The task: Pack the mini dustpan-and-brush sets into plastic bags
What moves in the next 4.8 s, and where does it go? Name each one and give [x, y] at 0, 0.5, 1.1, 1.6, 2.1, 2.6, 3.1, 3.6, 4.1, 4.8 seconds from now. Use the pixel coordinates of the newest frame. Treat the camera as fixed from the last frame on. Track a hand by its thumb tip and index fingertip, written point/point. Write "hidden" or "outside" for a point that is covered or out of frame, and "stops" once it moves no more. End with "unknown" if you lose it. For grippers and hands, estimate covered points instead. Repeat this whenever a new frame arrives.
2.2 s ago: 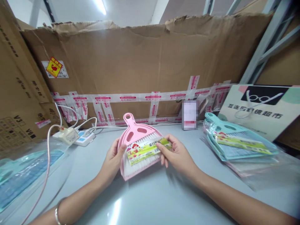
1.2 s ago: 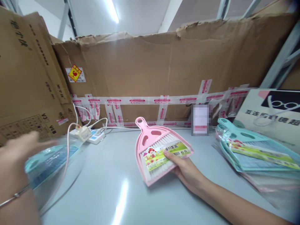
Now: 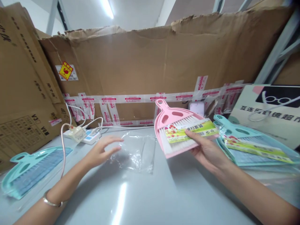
pink dustpan: [180, 133] [171, 157] [159, 162] [162, 154] [162, 150] [158, 147] [157, 153] [154, 146] [156, 142] [153, 145]
pink brush with white bristles: [176, 124] [164, 145] [156, 150] [158, 142] [160, 139] [156, 137] [155, 143] [152, 140] [154, 136] [151, 138]
green and yellow paper label: [191, 131] [179, 146] [168, 155] [169, 153] [170, 150] [161, 148] [156, 150] [155, 146] [155, 140] [152, 146]
clear plastic bag: [135, 152] [126, 147] [126, 138] [144, 132] [148, 125] [151, 130] [157, 143] [156, 147] [156, 145] [154, 151]
left hand: [122, 151]/[125, 145] [135, 151]/[135, 152] [136, 150]/[140, 152] [145, 152]/[149, 155] [140, 136]/[141, 133] [151, 151]/[146, 140] [147, 151]/[146, 147] [144, 151]/[147, 142] [142, 145]/[137, 138] [150, 174]/[149, 176]
right hand: [184, 130]/[185, 122] [175, 144]/[170, 140] [164, 152]/[160, 150] [165, 150]/[163, 147] [168, 148]/[166, 145] [173, 142]/[173, 144] [168, 146]/[166, 145] [170, 151]/[169, 146] [172, 144]/[173, 148] [165, 154]/[170, 161]

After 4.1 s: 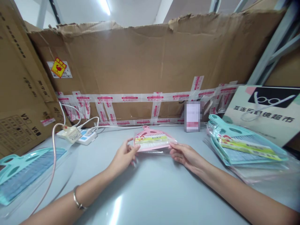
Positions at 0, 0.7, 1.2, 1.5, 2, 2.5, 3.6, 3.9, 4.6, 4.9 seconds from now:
pink dustpan: [153, 142] [149, 145] [143, 151] [142, 154] [142, 156] [149, 144] [150, 146] [150, 145] [152, 141] [154, 144]
pink brush with white bristles: [150, 136] [148, 138] [142, 144] [141, 145] [138, 148] [148, 139] [148, 139] [148, 139] [148, 132] [149, 135]
green and yellow paper label: [152, 140] [148, 146] [146, 153] [142, 154] [145, 154] [150, 144] [150, 147] [150, 147] [155, 141] [158, 145]
clear plastic bag: [153, 145] [150, 151] [144, 153] [143, 155] [144, 157] [150, 149] [151, 149] [151, 148] [155, 146] [155, 147]
left hand: [139, 145]/[133, 138] [147, 174]/[145, 177] [151, 176]/[146, 174] [130, 173]/[131, 175] [140, 190]/[134, 189] [135, 158]/[135, 160] [136, 157]/[128, 162] [136, 154]/[128, 157] [146, 148]/[139, 147] [140, 140]/[135, 145]
right hand: [169, 144]/[169, 147] [161, 154]/[166, 160] [166, 194]/[155, 169] [162, 169]/[154, 169] [167, 160]/[157, 157] [166, 183]/[154, 164] [168, 148]/[171, 146] [166, 148]/[167, 140] [165, 144]/[173, 143] [167, 143]/[173, 140]

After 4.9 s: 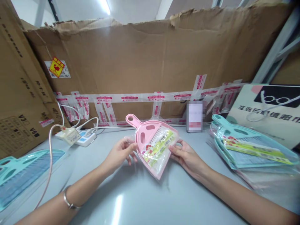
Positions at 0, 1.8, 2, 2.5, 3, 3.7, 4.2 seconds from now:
pink dustpan: [154, 146] [179, 120] [142, 162] [122, 163] [114, 143] [117, 142] [111, 145]
pink brush with white bristles: [150, 137] [172, 116] hidden hidden [142, 148] [143, 159] [143, 159]
green and yellow paper label: [159, 148] [186, 149] stops
clear plastic bag: [156, 150] outside stops
teal dustpan: [251, 146] [251, 146] [251, 146] [251, 146] [251, 146] [245, 146] [155, 163]
teal brush with blue bristles: [244, 137] [244, 137] [244, 137] [244, 137] [244, 137] [237, 138] [151, 151]
green and yellow paper label: [255, 149] [255, 149] [255, 149] [255, 149] [255, 149] [236, 144] [155, 163]
clear plastic bag: [253, 151] [253, 151] [253, 151] [253, 151] [253, 151] [245, 152] [165, 182]
left hand: [139, 143]/[135, 147] [84, 110]/[78, 97] [127, 142]/[131, 125] [121, 154]/[116, 140] [109, 151]/[111, 155] [117, 149]/[119, 151] [145, 155]/[139, 135]
right hand: [168, 145]/[174, 141] [191, 126]/[192, 118] [165, 150]/[159, 141] [146, 149]/[145, 146] [147, 149]/[142, 149] [235, 142]/[240, 144] [161, 146]/[157, 150]

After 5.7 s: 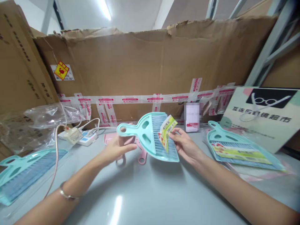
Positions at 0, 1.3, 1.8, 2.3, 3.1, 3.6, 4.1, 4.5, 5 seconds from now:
teal dustpan: [154, 136] [117, 137] [120, 138] [106, 137] stops
teal brush with blue bristles: [152, 134] [145, 141] [144, 143] stops
green and yellow paper label: [166, 131] [168, 148] stops
teal dustpan: [238, 149] [238, 149] [235, 145] [141, 148] [161, 129] [148, 141] [136, 143] [106, 125] [120, 135]
teal brush with blue bristles: [231, 140] [231, 140] [229, 137] [137, 139] [157, 127] [148, 139] [146, 136] [147, 123] [147, 138]
green and yellow paper label: [239, 153] [239, 153] [239, 152] [147, 156] [173, 126] [164, 147] [168, 152] [171, 158] [171, 158]
clear plastic bag: [242, 154] [242, 154] [240, 154] [146, 160] [43, 107] [25, 130] stops
left hand: [133, 138]/[130, 122] [107, 147]/[116, 147] [117, 138]/[120, 137] [132, 138]/[127, 130] [65, 110]/[64, 121] [138, 139]/[134, 131] [144, 164]/[141, 146] [109, 128]/[100, 123] [107, 144]/[120, 136]
right hand: [168, 134]/[174, 133] [167, 138]/[157, 134] [250, 132]/[257, 137] [155, 123]/[156, 125] [173, 126]/[181, 121] [163, 133]/[171, 122] [143, 146]/[138, 142] [154, 132]/[147, 131] [194, 133]/[188, 130]

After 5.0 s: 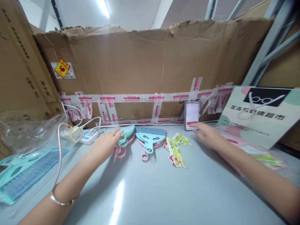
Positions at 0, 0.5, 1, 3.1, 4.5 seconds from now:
pink dustpan: [246, 153] [226, 147] [139, 137] [159, 133] [125, 131]
pink brush with white bristles: [236, 144] [220, 140] [135, 131] [156, 130] [153, 137]
green and yellow paper label: [262, 157] [234, 153] [145, 143] [164, 160] [164, 160]
clear plastic bag: [255, 157] [232, 155] [147, 148] [41, 123] [41, 123]
left hand: [110, 142]/[123, 134] [124, 131]/[129, 127] [131, 133]/[127, 130] unknown
right hand: [195, 131]/[189, 128] [230, 129]/[231, 133] [162, 117]/[161, 120] [171, 132]/[178, 127] [162, 146]/[146, 141]

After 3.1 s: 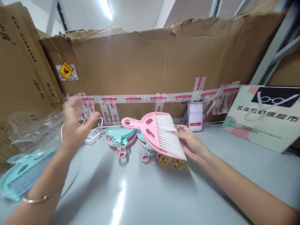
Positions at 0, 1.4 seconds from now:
pink dustpan: [158, 134] [126, 132]
pink brush with white bristles: [156, 131] [154, 138]
right hand: [172, 134]/[180, 129] [163, 147]/[147, 142]

